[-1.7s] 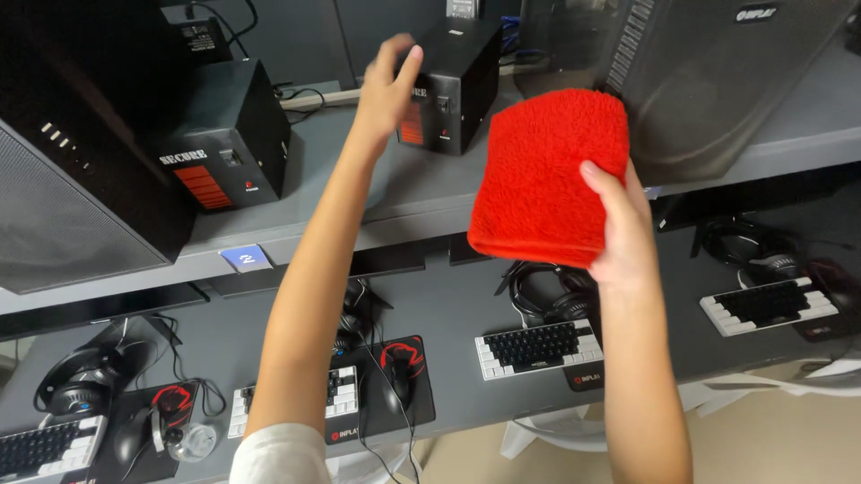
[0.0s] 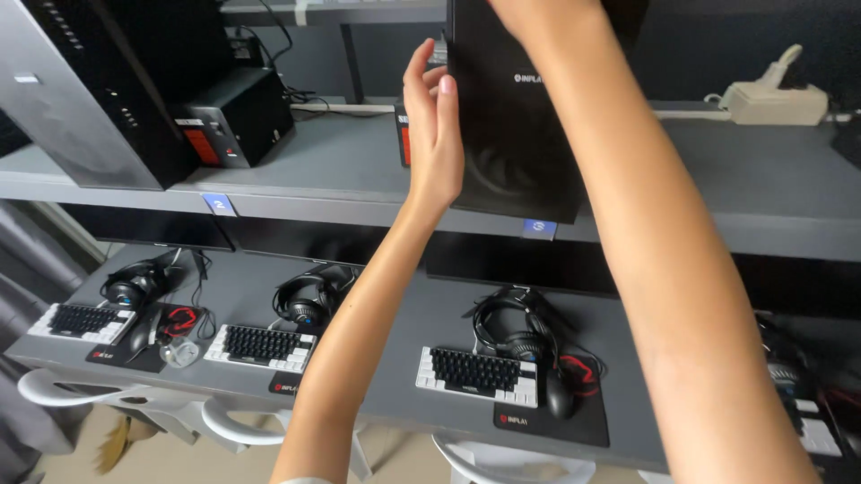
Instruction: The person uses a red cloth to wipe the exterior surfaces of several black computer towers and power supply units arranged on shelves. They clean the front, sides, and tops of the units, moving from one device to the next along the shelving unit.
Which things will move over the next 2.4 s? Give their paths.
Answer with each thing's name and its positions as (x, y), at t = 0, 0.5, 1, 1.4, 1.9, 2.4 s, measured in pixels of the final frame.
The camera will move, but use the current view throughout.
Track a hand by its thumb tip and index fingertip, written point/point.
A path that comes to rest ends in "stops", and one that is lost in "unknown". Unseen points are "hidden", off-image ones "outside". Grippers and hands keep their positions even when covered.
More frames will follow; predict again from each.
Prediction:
red cloth: hidden (559, 58) (568, 133) (573, 176) (499, 146) (616, 147)
left hand: (445, 84)/(429, 45) (451, 65)/(423, 25) (426, 74)/(408, 18) (419, 117)/(442, 76) (375, 148)/(438, 127) (558, 145)/(513, 71)

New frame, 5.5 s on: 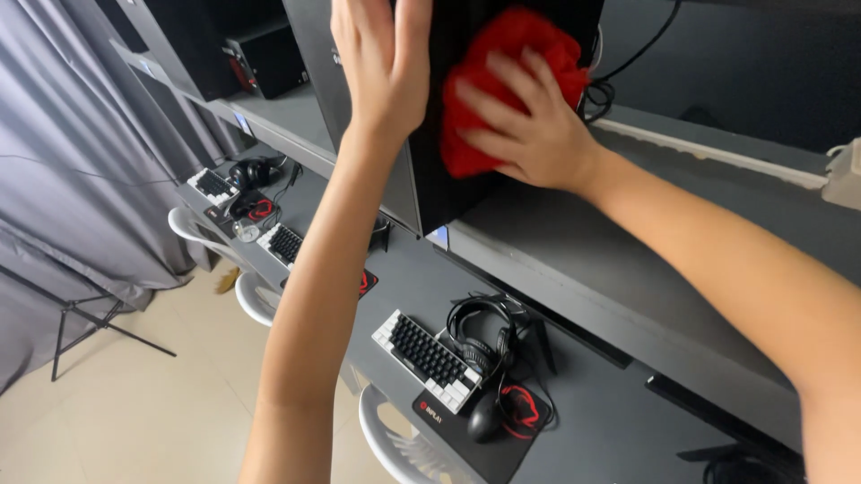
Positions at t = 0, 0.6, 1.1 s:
red cloth: (511, 87) (613, 102) (548, 108)
left hand: (421, 4)/outside (448, 118)/(412, 47) (445, 124)/(406, 62)
right hand: (486, 160)/(471, 122) (590, 137)/(568, 122) (563, 71)/(601, 62)

